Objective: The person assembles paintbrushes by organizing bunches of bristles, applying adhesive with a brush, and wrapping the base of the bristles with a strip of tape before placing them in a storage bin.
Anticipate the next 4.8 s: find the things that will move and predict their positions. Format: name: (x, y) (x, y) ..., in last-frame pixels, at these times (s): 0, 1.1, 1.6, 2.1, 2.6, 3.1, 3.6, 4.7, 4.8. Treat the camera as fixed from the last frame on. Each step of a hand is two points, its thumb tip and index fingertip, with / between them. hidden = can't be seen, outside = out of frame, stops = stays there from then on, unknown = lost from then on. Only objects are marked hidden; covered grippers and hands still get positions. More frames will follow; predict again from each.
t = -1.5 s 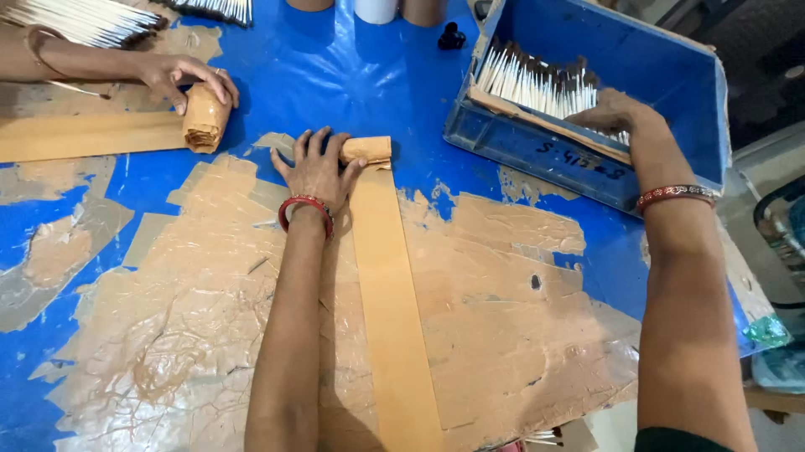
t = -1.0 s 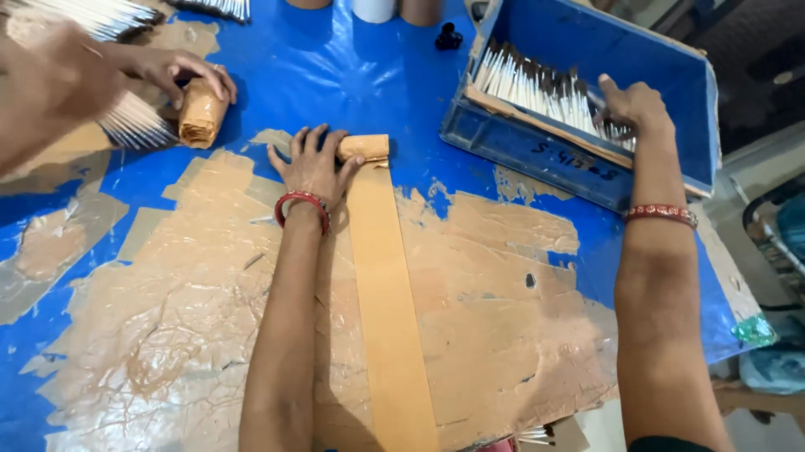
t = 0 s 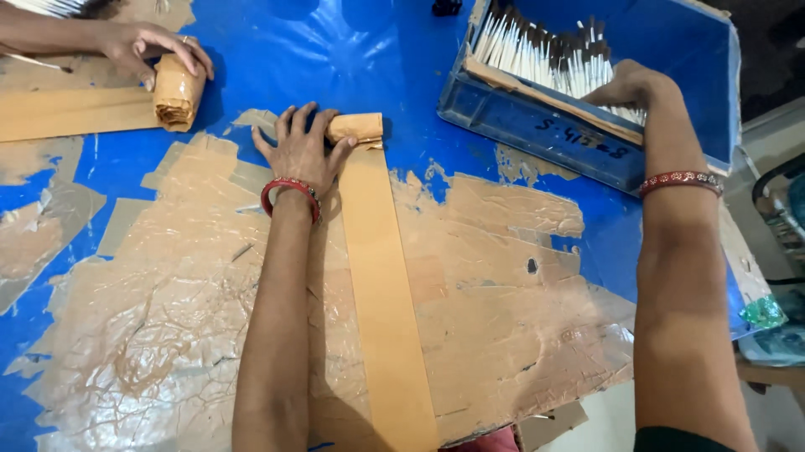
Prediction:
rolled wad of brown tape with trailing strip: (355, 128) (355, 128) (355, 128) (355, 128) (357, 141) (365, 227) (413, 326) (413, 354) (388, 346)
bunch of white-handled paintbrushes: (616, 94) (795, 80) (540, 245) (534, 228) (521, 235) (491, 232) (474, 245) (505, 223) (510, 234)
left hand: (357, 141)/(334, 113) (352, 136)/(334, 109) (353, 135)/(337, 110) (351, 132)/(334, 106) (357, 151)/(354, 119) (365, 237)/(353, 208) (491, 255)/(495, 214) (437, 379)/(438, 324) (402, 373)/(400, 322)
right hand: (581, 102)/(611, 90) (784, 51)/outside (490, 251)/(510, 232) (483, 249)/(495, 242) (481, 250)/(486, 251) (463, 270)/(481, 258) (462, 279)/(482, 238) (473, 249)/(464, 238) (481, 262)/(475, 244)

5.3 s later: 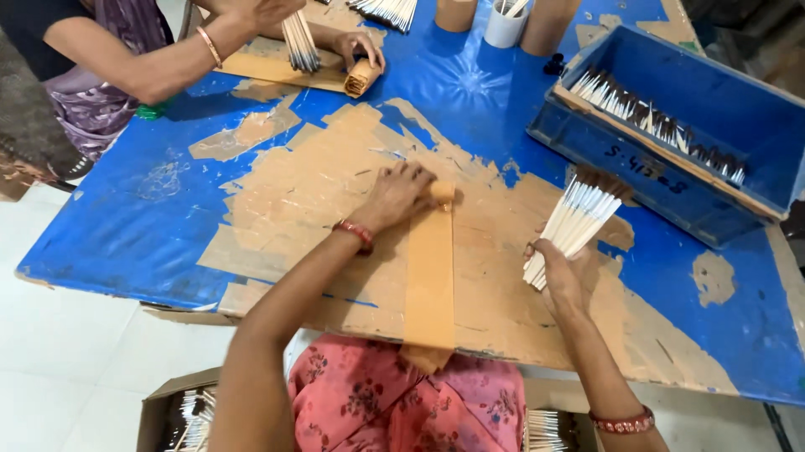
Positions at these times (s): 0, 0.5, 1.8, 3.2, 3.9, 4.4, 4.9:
rolled wad of brown tape with trailing strip: (434, 191) (455, 142) stops
bunch of white-handled paintbrushes: (574, 226) (576, 223) (455, 142) (456, 232) (440, 247) (439, 183) (457, 145)
left hand: (434, 207)/(432, 181) (456, 155)/(456, 135) (461, 152)/(453, 133) (458, 157)/(449, 137) stops
right hand: (537, 242)/(539, 228) (531, 242)/(539, 231) (457, 155)/(451, 121) (470, 216)/(485, 214) (433, 250)/(446, 265) (427, 168)/(442, 168) (432, 148)/(443, 144)

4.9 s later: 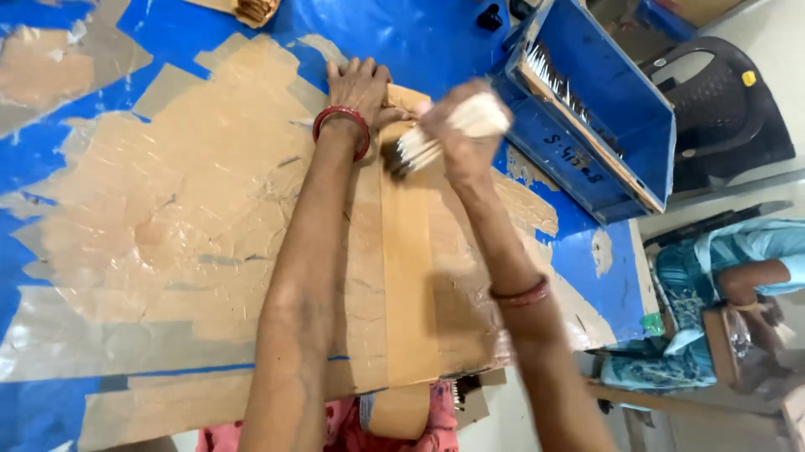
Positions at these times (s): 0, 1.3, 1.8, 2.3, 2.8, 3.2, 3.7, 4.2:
bunch of white-handled paintbrushes: (444, 132) (449, 275) (441, 122) (446, 209) (480, 407) (464, 354) (445, 220) (432, 131)
right hand: (406, 129)/(422, 125) (433, 266)/(453, 276) (416, 99)/(435, 105) (438, 190)/(445, 203) (471, 434)/(495, 418) (458, 324)/(472, 327) (422, 208)/(445, 210) (422, 100)/(445, 99)

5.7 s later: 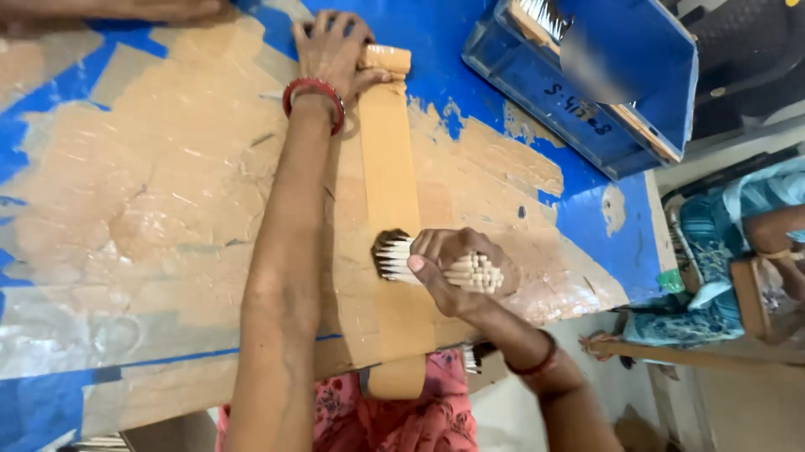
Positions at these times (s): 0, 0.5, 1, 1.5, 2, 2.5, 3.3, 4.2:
bunch of white-handled paintbrushes: (435, 264) (411, 83) (420, 162) (509, 402) (334, 292) (430, 195) (462, 359) (412, 158)
right hand: (415, 254)/(445, 259) (377, 65)/(396, 66) (431, 135)/(439, 141) (493, 424)/(519, 417) (309, 331)/(288, 306) (404, 169)/(431, 157) (510, 407)/(510, 405) (396, 124)/(422, 113)

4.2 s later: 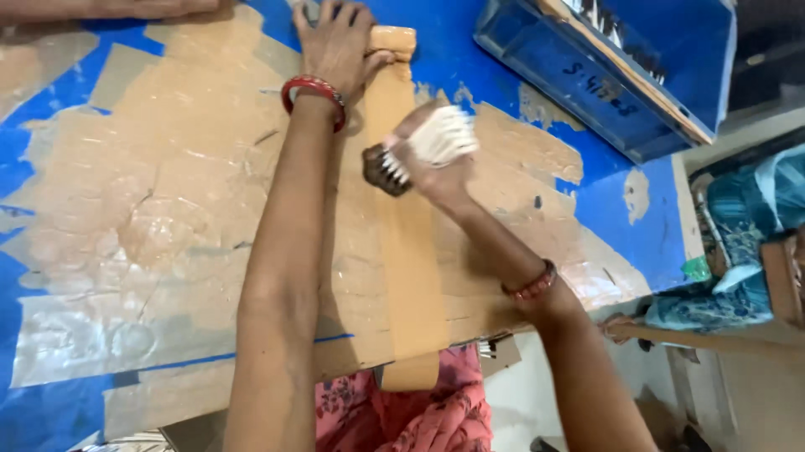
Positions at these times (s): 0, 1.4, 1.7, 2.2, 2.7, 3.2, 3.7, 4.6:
bunch of white-handled paintbrushes: (419, 149) (503, 407) (489, 292) (496, 237) (448, 263) (551, 323) (422, 173) (464, 350)
right hand: (401, 116)/(427, 103) (507, 450)/(542, 435) (492, 328)/(506, 333) (494, 248)/(512, 253) (440, 273)/(470, 273) (527, 337)/(541, 336) (412, 167)/(432, 167) (479, 368)/(500, 371)

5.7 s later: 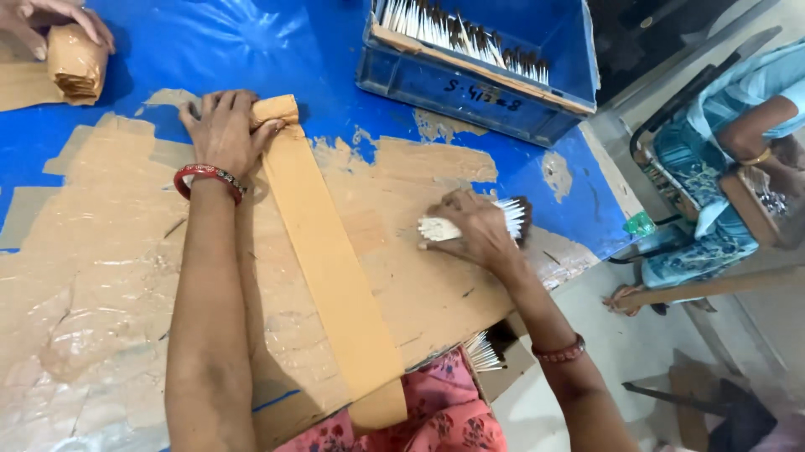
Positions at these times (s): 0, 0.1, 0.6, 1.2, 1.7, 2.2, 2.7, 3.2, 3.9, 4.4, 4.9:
bunch of white-handled paintbrushes: hidden hidden hidden hidden hidden (503, 69) (507, 44) (499, 30) (476, 236) (393, 212) (301, 123)
right hand: (423, 246)/(430, 212) (420, 249)/(429, 207) (420, 244)/(442, 184) (490, 69)/(521, 60) (483, 86)/(523, 64) (489, 83)/(512, 69) (491, 71)/(519, 35) (490, 39)/outside (417, 259)/(433, 238) (433, 212)/(424, 189) (331, 125)/(303, 96)

